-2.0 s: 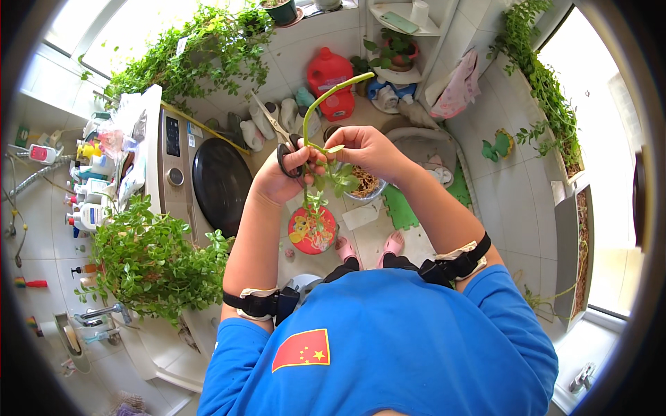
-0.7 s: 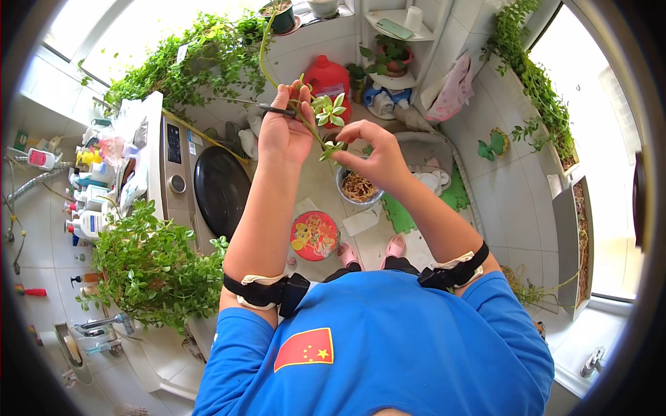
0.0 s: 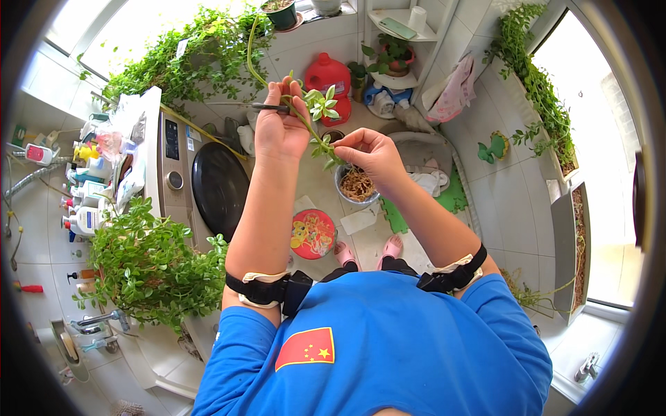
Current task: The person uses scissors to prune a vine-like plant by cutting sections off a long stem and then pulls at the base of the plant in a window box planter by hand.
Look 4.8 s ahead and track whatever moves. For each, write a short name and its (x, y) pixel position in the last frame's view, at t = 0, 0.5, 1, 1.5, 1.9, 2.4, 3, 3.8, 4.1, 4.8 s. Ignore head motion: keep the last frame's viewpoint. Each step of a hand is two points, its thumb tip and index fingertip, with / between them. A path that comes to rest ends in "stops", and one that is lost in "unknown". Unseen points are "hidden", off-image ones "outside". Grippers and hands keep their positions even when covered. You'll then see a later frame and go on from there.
black-handled scissors: (264, 106) (264, 108) (263, 111) (326, 115) (412, 165) (531, 225) (550, 233) (573, 204) (580, 202) (584, 175)
short green stem cutting with leafy tip: (295, 108) (295, 109) (293, 113) (350, 123) (467, 173) (543, 215) (564, 221) (582, 189) (585, 188) (591, 218)
left hand: (269, 85)/(281, 84) (270, 88)/(282, 86) (269, 91)/(282, 88) (349, 127)/(349, 130) (419, 180)/(414, 174) (519, 229)/(518, 229) (549, 238)/(548, 240) (572, 205)/(568, 201) (579, 197)/(582, 193) (583, 175)/(587, 170)
right hand: (340, 150)/(342, 145) (342, 150)/(344, 149) (341, 148)/(338, 148) (373, 113)/(366, 111) (468, 165)/(457, 169) (541, 208)/(536, 201) (561, 222)/(558, 217) (577, 194)/(578, 184) (582, 195)/(583, 184) (591, 213)/(584, 208)

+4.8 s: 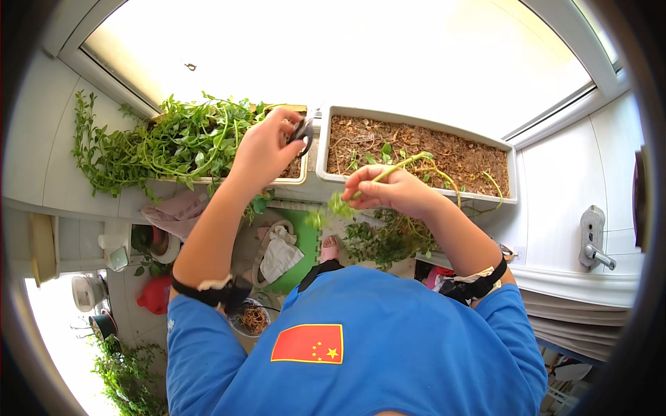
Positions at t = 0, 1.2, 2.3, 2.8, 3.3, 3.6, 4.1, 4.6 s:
black-handled scissors: (305, 131) (335, 108) stops
short green stem cutting with leafy tip: (375, 179) (260, 181) (232, 189) (224, 200) (220, 184) (220, 185) (222, 181) (223, 179)
left hand: (297, 146)/(295, 126) (255, 181)/(263, 178) (233, 192)/(234, 183) (251, 177)/(251, 177) (256, 176)/(256, 177) (256, 178)/(256, 179) (263, 177)/(263, 178) (262, 176)/(262, 174)
right hand: (361, 186)/(349, 184) (282, 210)/(281, 204) (284, 167)/(279, 168) (291, 144)/(290, 139) (290, 164)/(288, 160) stops

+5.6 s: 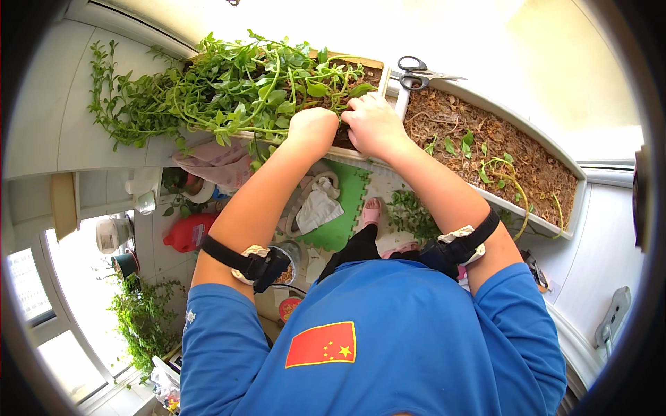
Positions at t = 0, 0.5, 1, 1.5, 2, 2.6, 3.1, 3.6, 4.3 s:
long trailing vine with tangled leaves: (416, 214) (416, 214) (416, 214) (416, 214) (416, 214) (416, 214) (416, 214) (416, 214) (468, 228)
left hand: (321, 133)/(322, 132) (321, 133)/(322, 133) (319, 135)/(320, 135) (298, 136)/(294, 137) (268, 130)/(265, 125) (274, 129)/(274, 126) (257, 151)/(258, 150) (451, 182)/(459, 176) (475, 257)/(482, 235)

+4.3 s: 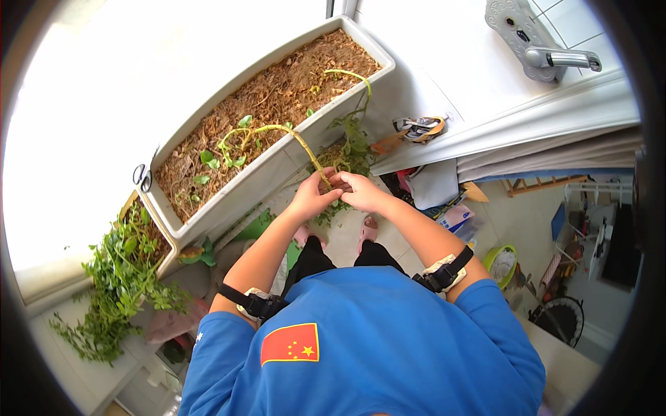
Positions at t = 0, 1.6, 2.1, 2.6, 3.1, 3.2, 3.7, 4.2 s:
long trailing vine with tangled leaves: (335, 172) (334, 186) (334, 190) (341, 190) (352, 181) (353, 179) (373, 181) (359, 198)
left hand: (340, 193)/(332, 170) (317, 227)/(318, 222) (340, 227)/(339, 221) (359, 223)/(360, 214) (374, 210)/(375, 202) (381, 205)/(382, 198) (378, 178)/(379, 175) (336, 235)/(335, 231)
right hand: (340, 195)/(330, 182) (373, 150)/(368, 136) (354, 204)/(350, 200) (380, 173)/(376, 169) (377, 197)/(372, 181) (372, 208)/(365, 196) (385, 206)/(383, 206) (390, 233)/(388, 234)

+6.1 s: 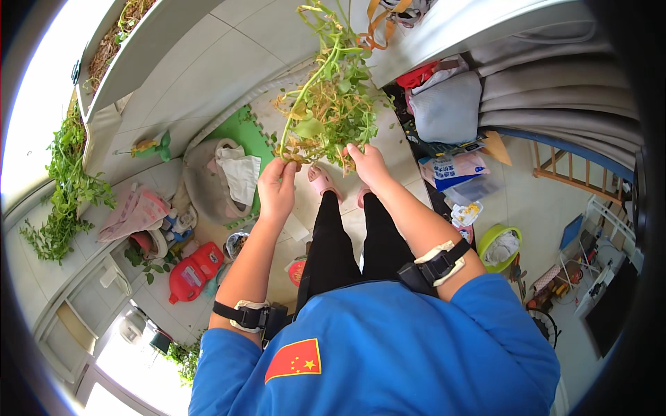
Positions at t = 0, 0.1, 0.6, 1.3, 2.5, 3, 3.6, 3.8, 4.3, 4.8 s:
left hand: (293, 165)/(296, 165) (295, 160)/(298, 160) (333, 163)/(328, 161) (318, 159)/(324, 157) (318, 153)/(313, 157) (317, 155)/(310, 159) (317, 171)/(307, 168) (318, 170)/(309, 170) (322, 163)/(313, 165) (321, 170)/(301, 173)
right hand: (348, 146)/(348, 154) (349, 154)/(354, 164) (340, 172)/(341, 180) (304, 194)/(312, 189) (318, 144)/(324, 137) (347, 132)/(353, 132) (335, 106)/(321, 105) (301, 117)/(299, 102) (392, 101)/(363, 111) (354, 172)/(351, 170)

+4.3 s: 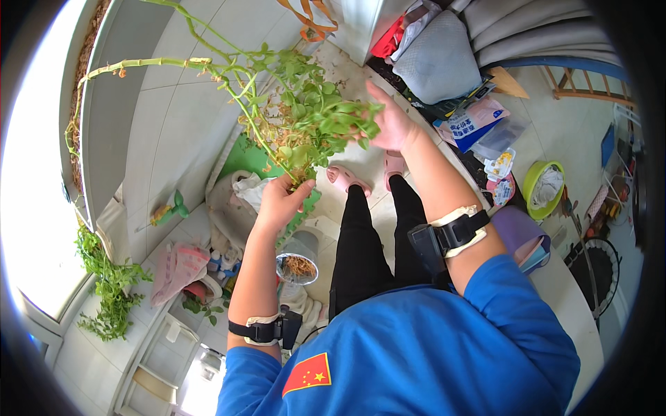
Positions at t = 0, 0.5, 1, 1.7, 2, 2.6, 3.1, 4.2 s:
long trailing vine with tangled leaves: (297, 116) (296, 122) (291, 134) (292, 126) (292, 126) (292, 121) (287, 119) (296, 108)
left hand: (313, 183)/(307, 187) (317, 188)/(301, 196) (313, 214)/(303, 203) (310, 203)/(297, 197) (310, 196)/(296, 192) (315, 194)/(294, 196) (316, 200)/(300, 191) (324, 173)/(291, 162)
right hand: (360, 87)/(336, 109) (357, 173)/(355, 170) (359, 206)/(336, 193) (379, 136)/(365, 146) (389, 134)/(365, 150) (366, 139)/(369, 129) (327, 135)/(333, 129) (338, 145)/(341, 144)

